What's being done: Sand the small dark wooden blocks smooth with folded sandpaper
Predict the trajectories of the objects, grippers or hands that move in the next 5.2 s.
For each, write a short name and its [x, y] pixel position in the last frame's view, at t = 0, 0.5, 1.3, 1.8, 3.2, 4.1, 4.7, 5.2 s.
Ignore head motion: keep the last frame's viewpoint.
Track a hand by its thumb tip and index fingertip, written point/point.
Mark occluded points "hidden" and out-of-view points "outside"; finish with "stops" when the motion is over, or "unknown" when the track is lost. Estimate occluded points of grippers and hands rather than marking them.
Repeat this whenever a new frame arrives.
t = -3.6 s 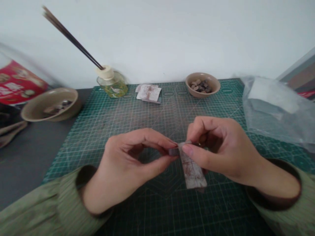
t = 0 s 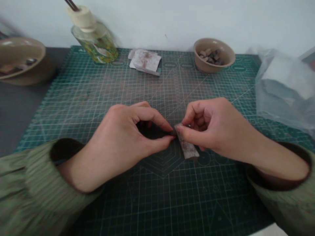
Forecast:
folded piece of sandpaper: [187, 144] [187, 143] [192, 133] [187, 125] [172, 118] [173, 123] [179, 114] [179, 104]
left hand: [171, 135]/[173, 132] [171, 137]/[172, 131] [170, 132]/[169, 128] [172, 123]/[177, 110] [181, 117]/[161, 118] [171, 109]/[166, 128] [177, 118]/[171, 125] [163, 115]/[176, 113]
right hand: [179, 136]/[188, 134] [176, 133]/[185, 133] [177, 125]/[189, 123] [178, 116]/[187, 112] [179, 112]/[189, 108] [182, 123]/[195, 112] [187, 108]/[199, 102] [187, 100]/[190, 96]

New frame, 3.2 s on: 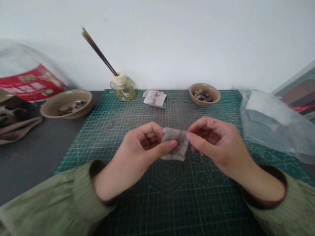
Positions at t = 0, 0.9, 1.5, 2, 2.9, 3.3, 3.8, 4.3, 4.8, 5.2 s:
folded piece of sandpaper: [175, 144] [176, 148] [179, 141] [179, 134] [177, 133] [178, 131] [183, 134] [183, 138] [174, 129] [174, 130]
left hand: [181, 144]/[166, 144] [174, 139]/[170, 152] [178, 144]/[174, 149] [168, 141]/[177, 141] [168, 132]/[163, 147] [168, 130]/[167, 137] [168, 136]/[174, 128] [179, 144]/[178, 141] [178, 142]/[173, 143] [179, 143]/[174, 143]
right hand: [179, 140]/[187, 136] [181, 148]/[190, 140] [184, 138]/[193, 133] [184, 133]/[186, 128] [183, 130]/[187, 132] [187, 124]/[192, 137] [202, 110]/[189, 126] [185, 133]/[184, 129] [187, 128]/[187, 129] [187, 129]/[186, 128]

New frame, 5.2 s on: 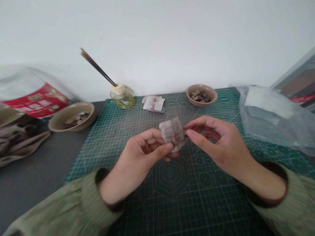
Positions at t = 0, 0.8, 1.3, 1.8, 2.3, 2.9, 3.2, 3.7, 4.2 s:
folded piece of sandpaper: [173, 134] [172, 140] [174, 138] [174, 135] [173, 136] [174, 139] [175, 139] [175, 141] [173, 142]
left hand: [178, 146]/[174, 146] [183, 156]/[179, 150] [175, 139]/[173, 146] [170, 135]/[172, 143] [173, 135]/[172, 141] [177, 145]/[165, 148] [173, 140]/[169, 134] [169, 140]/[171, 140] [161, 142]/[163, 150]
right hand: [186, 132]/[184, 131] [183, 142]/[181, 136] [182, 139]/[183, 129] [184, 138]/[186, 128] [184, 137]/[187, 127] [182, 140]/[180, 139] [181, 141]/[179, 141] [179, 141]/[174, 139] [190, 142]/[181, 143]

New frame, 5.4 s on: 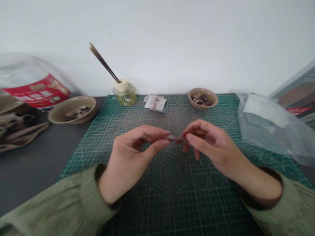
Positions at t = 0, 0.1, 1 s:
folded piece of sandpaper: [176, 139] [178, 139] [178, 147]
left hand: [169, 141]/[167, 136] [170, 140]/[168, 132] [181, 155]/[181, 151]
right hand: [183, 138]/[184, 136] [183, 139]/[185, 135] [179, 157]/[189, 147]

